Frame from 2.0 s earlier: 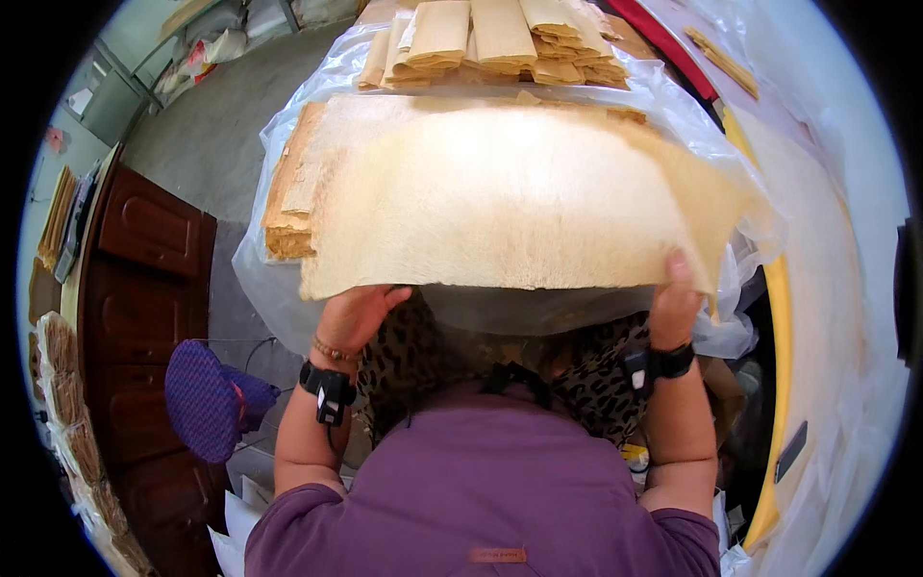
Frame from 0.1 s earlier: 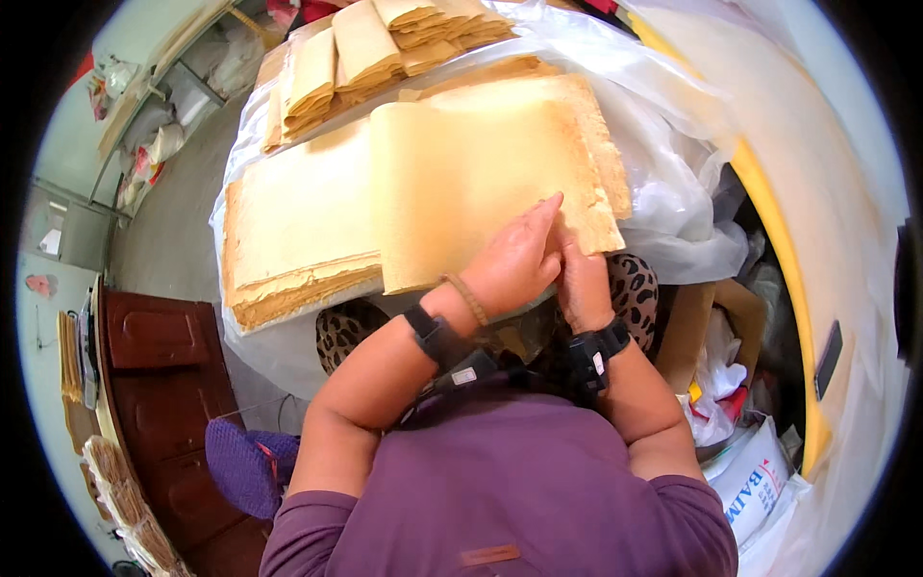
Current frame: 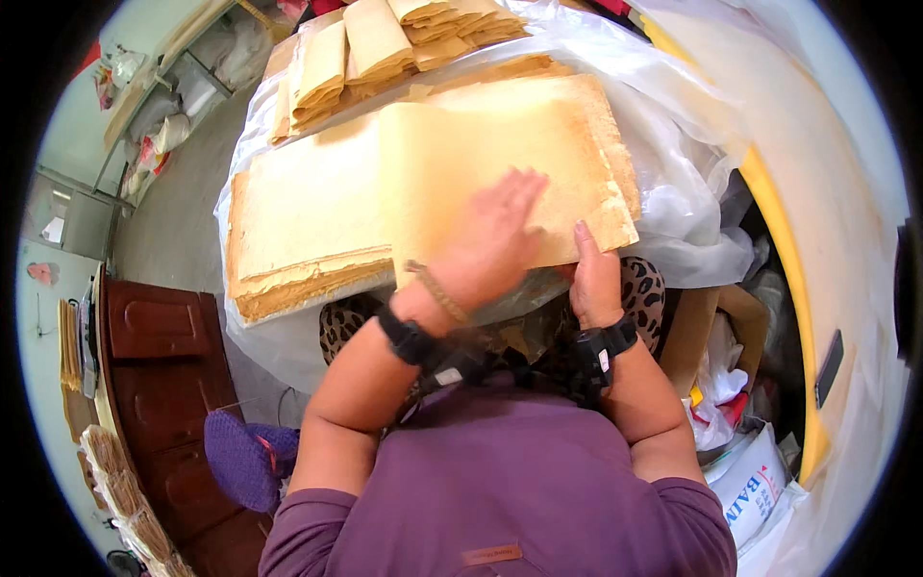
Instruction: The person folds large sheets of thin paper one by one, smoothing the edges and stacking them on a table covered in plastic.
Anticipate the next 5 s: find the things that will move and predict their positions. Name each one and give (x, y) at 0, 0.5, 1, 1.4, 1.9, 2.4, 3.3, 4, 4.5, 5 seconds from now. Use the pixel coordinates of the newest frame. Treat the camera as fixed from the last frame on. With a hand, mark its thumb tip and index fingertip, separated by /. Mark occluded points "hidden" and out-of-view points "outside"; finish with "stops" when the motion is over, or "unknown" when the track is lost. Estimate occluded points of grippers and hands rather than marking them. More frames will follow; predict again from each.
thin tan paper sheet: (498, 176) (518, 161) (422, 171) (447, 189) (458, 161) (458, 167) (463, 174) (459, 160) (449, 166) (360, 34)
left hand: (530, 225)/(530, 178) (428, 208)/(407, 173) (372, 278)/(373, 255) (354, 260)/(376, 224) (391, 193)/(383, 200) (394, 199)/(375, 209) (385, 184)/(386, 188) (487, 182)/(470, 129) (441, 197)/(416, 148) (312, 94)/(312, 69)
right hand: (581, 222)/(569, 219) (621, 148)/(614, 139) (514, 195)/(454, 192) (532, 235)/(498, 225) (518, 165)/(526, 170) (493, 221)/(485, 189) (534, 150)/(535, 148) (521, 123)/(538, 126) (472, 172)/(478, 135) (555, 153)/(558, 124)

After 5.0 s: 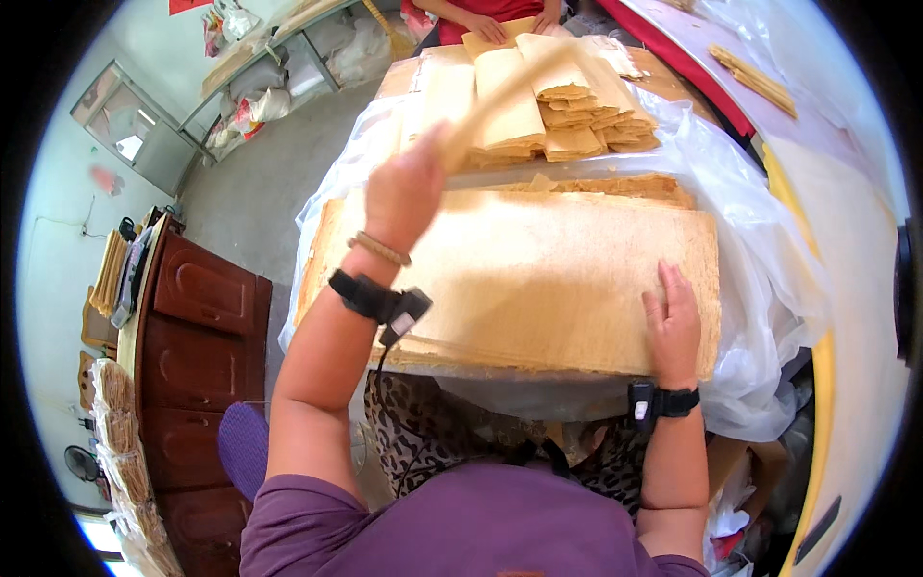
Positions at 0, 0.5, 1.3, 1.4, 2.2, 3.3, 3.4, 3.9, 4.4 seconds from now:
thin tan paper sheet: (498, 98) (440, 99) (438, 111) stops
thin tan paper sheet: (522, 274) (522, 274) (662, 350) (663, 351) (681, 367) (463, 350) (446, 343) (373, 356) (420, 307)
left hand: (437, 156)/(443, 128) (466, 146)/(446, 137) (644, 361)/(659, 325) (644, 360)/(659, 325) (687, 298)/(676, 301) (547, 380)/(554, 369) (519, 378)/(528, 362) (330, 349)/(329, 342) (341, 337)/(346, 331)
right hand: (657, 290)/(668, 260) (665, 299)/(669, 275) (693, 363)/(690, 345) (694, 362)/(692, 344) (680, 339)/(685, 331) (657, 319)/(664, 343) (658, 313)/(656, 334) (713, 305)/(702, 332) (448, 355)/(444, 335)

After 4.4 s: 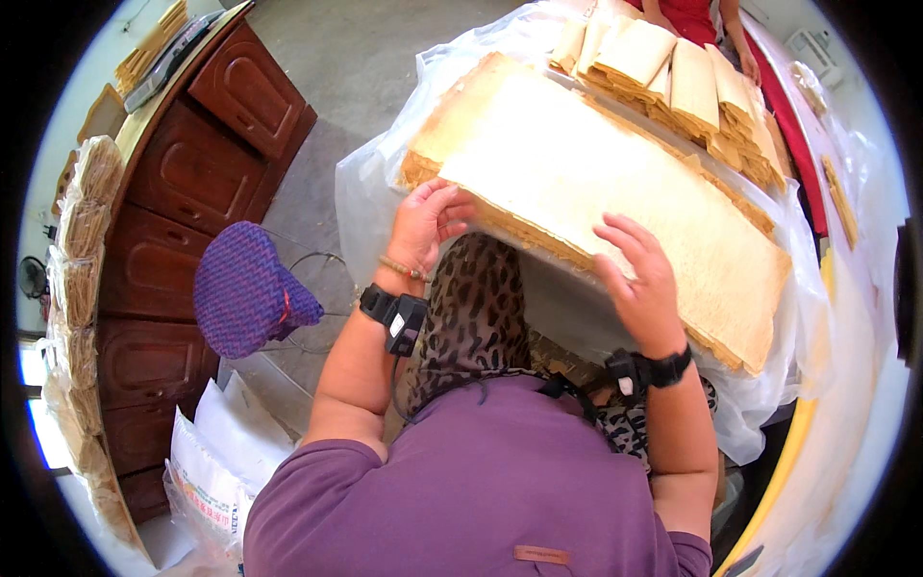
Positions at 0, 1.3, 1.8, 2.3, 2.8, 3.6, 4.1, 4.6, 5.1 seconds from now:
thin tan paper sheet: (613, 195) (631, 199) (632, 210) (646, 210) (648, 157) (687, 219) (647, 199) (640, 190) (642, 202)
left hand: (451, 185)/(454, 182) (477, 164)/(470, 180) (470, 175)/(462, 181) (531, 172)/(532, 160) (537, 171)/(550, 157) (586, 182)/(602, 167) (587, 247)/(596, 212) (579, 236)/(587, 205) (591, 238)/(596, 234)
right hand: (604, 252)/(606, 231) (497, 198)/(513, 176) (532, 135)/(528, 153) (566, 135)/(555, 147) (649, 164)/(627, 181) (714, 268)/(690, 260) (712, 190)/(686, 204) (646, 229)/(627, 215) (605, 268)/(585, 268)

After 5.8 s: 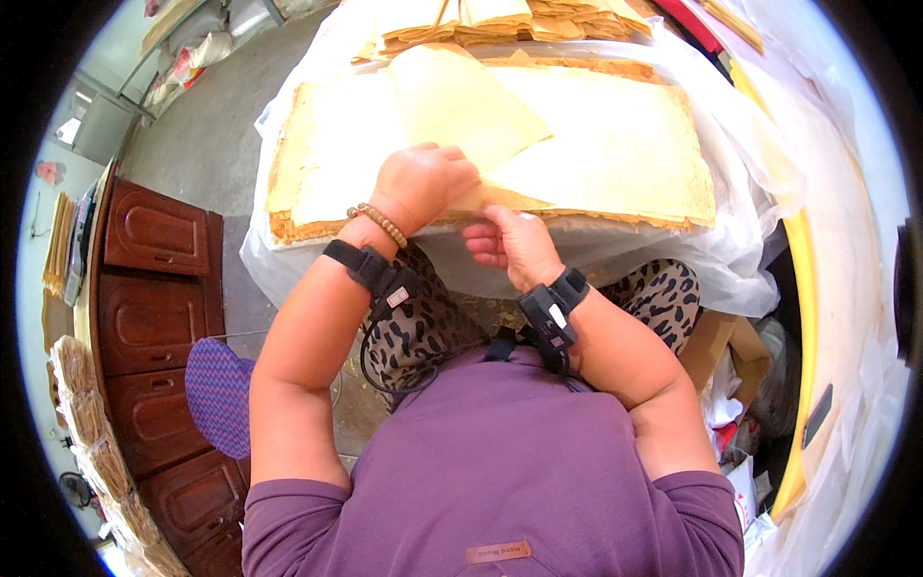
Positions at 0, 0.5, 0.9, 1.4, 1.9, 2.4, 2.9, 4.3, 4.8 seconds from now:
thin tan paper sheet: (493, 130) (499, 128) (509, 133) (514, 135) (499, 114) (484, 110) (483, 114) (480, 124) (497, 123)
left hand: (464, 179)/(460, 176) (476, 179)/(477, 176) (481, 148)/(471, 146) (482, 129)/(471, 126) (479, 148)/(465, 154) (398, 170)/(397, 162) (442, 190)/(450, 173) (410, 181)/(409, 174) (417, 140)/(415, 140)
right hand: (488, 203)/(474, 216) (503, 194)/(472, 211) (495, 188)/(467, 212) (498, 187)/(469, 216) (465, 173)/(483, 191) (460, 165)/(475, 168) (468, 168)/(469, 170) (500, 201)/(491, 200) (527, 202)/(521, 198)

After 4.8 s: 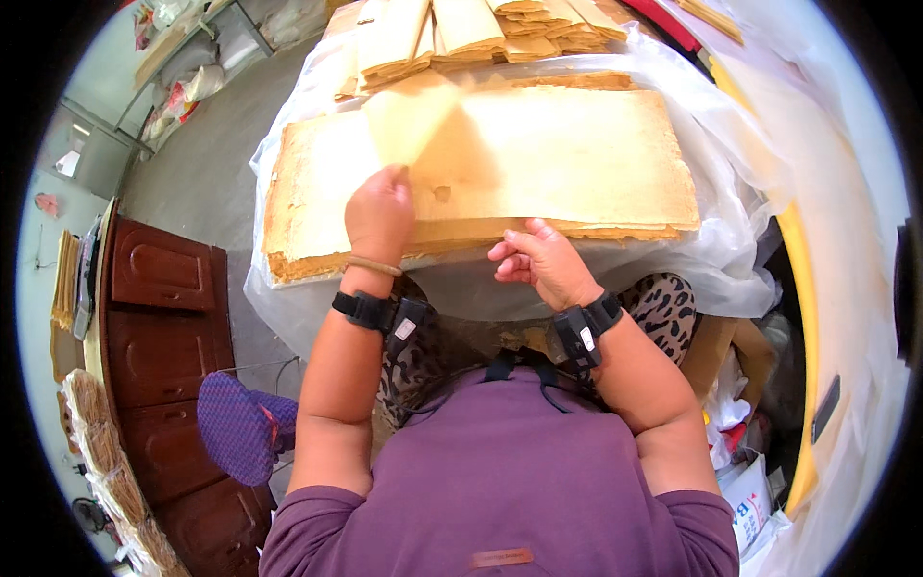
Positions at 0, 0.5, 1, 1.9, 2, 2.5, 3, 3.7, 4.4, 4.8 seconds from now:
thin tan paper sheet: (476, 151) (462, 152) (446, 133) (527, 140) (526, 137) (514, 165) (536, 127) (563, 150) (566, 161) (573, 162)
left hand: (400, 176)/(398, 176) (380, 165)/(377, 162) (337, 157)/(346, 147) (441, 202)/(427, 169) (467, 189)/(431, 138) (451, 202)/(436, 162) (469, 191)/(467, 138) (512, 232)/(512, 208) (486, 188)/(449, 168) (502, 161)/(510, 160)
right hand: (511, 228)/(506, 223) (477, 264)/(476, 225) (453, 218)/(466, 155) (586, 98)/(568, 97) (514, 156)/(507, 147) (613, 105)/(531, 122) (593, 85)/(590, 70) (542, 233)/(546, 198) (531, 254)/(552, 195) (520, 239)/(543, 186)

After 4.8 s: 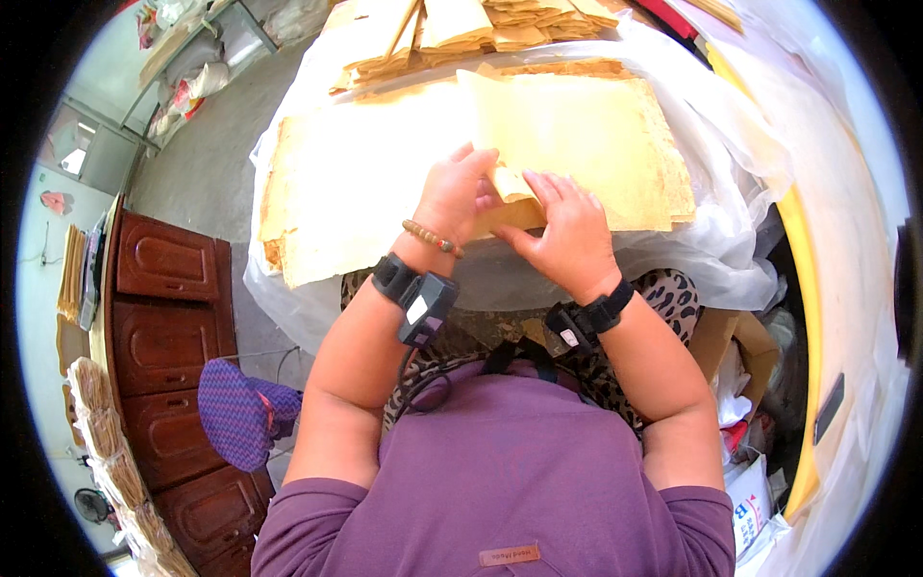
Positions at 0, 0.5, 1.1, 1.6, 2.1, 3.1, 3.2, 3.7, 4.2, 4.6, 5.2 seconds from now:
thin tan paper sheet: (562, 147) (562, 137) (588, 107) (630, 112) (658, 128) (511, 158) (501, 162) (481, 168) (473, 171) (435, 177) (432, 163)
left hand: (490, 148)/(500, 146) (501, 195)/(504, 162) (503, 182)/(507, 157) (523, 155)/(521, 124) (520, 152)/(518, 121) (393, 178)/(389, 169) (390, 184)/(382, 165) (507, 253)/(518, 219) (487, 267)/(510, 233) (405, 261)/(421, 248) (367, 177)/(365, 168)
right hand: (508, 225)/(532, 172) (564, 160)/(573, 172) (632, 91)/(622, 101) (694, 124)/(674, 131) (827, 130)/(803, 128) (447, 222)/(445, 200) (473, 249)/(476, 226) (598, 248)/(586, 253) (510, 295)/(499, 297) (562, 233)/(541, 226) (508, 166)/(510, 157)

